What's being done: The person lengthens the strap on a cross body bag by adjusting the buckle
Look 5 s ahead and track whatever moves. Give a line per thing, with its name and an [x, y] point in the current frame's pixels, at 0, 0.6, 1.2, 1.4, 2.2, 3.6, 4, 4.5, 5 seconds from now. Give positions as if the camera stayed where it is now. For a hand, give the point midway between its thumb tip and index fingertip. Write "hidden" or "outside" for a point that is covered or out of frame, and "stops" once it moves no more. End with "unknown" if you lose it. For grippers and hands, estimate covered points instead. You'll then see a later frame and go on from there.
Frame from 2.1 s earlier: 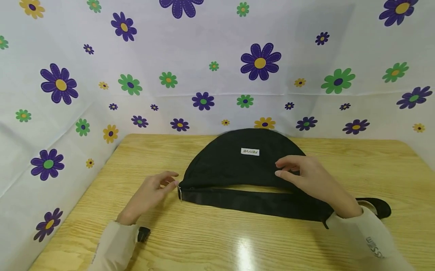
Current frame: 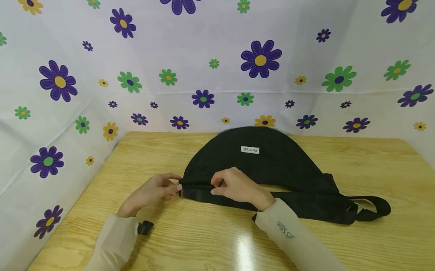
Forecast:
left hand: [185, 181] [187, 179] [188, 176] [187, 174] [190, 177] stops
right hand: [213, 188] [209, 187] [202, 184] [202, 182] [204, 179] [203, 179] [202, 181] [199, 180] [204, 185]

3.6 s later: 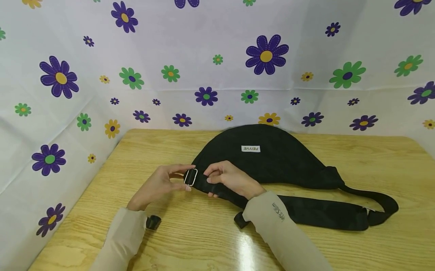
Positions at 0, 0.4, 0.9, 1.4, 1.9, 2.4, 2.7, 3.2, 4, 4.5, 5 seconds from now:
right hand: [206, 178] [205, 179] [203, 178] [207, 184] [204, 182] [205, 184] [211, 186] [203, 181] [219, 186] [205, 180] [204, 179]

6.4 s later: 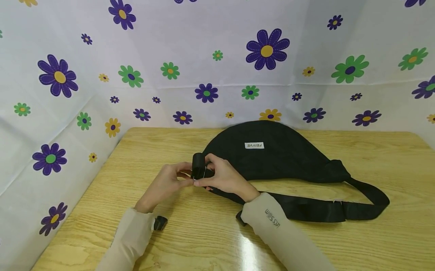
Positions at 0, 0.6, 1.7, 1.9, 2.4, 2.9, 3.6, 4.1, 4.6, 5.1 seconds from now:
left hand: [199, 173] [200, 176] [188, 173] [195, 174] [224, 175] [229, 178] [229, 179] [234, 178] [232, 175] [231, 175]
right hand: [199, 173] [201, 176] [234, 177] [232, 177] [231, 175] [230, 176] [233, 175] [243, 177] [247, 183] [248, 182]

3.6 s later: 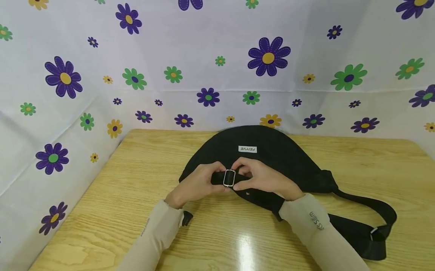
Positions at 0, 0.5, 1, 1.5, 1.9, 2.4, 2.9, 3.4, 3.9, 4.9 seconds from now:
right hand: [233, 178] [243, 180] [246, 186] [248, 185] [245, 185] [235, 181] [247, 186] [246, 184] [236, 180] [234, 173]

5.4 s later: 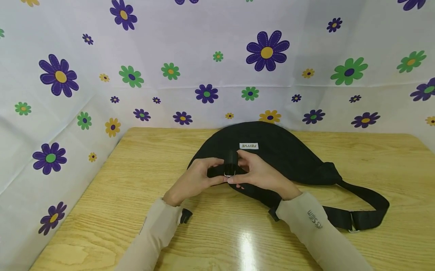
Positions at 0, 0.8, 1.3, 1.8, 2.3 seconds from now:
left hand: [228, 171] [227, 171] [222, 172] [214, 170] [215, 176]
right hand: [228, 169] [230, 169] [241, 170] [255, 173] [256, 181]

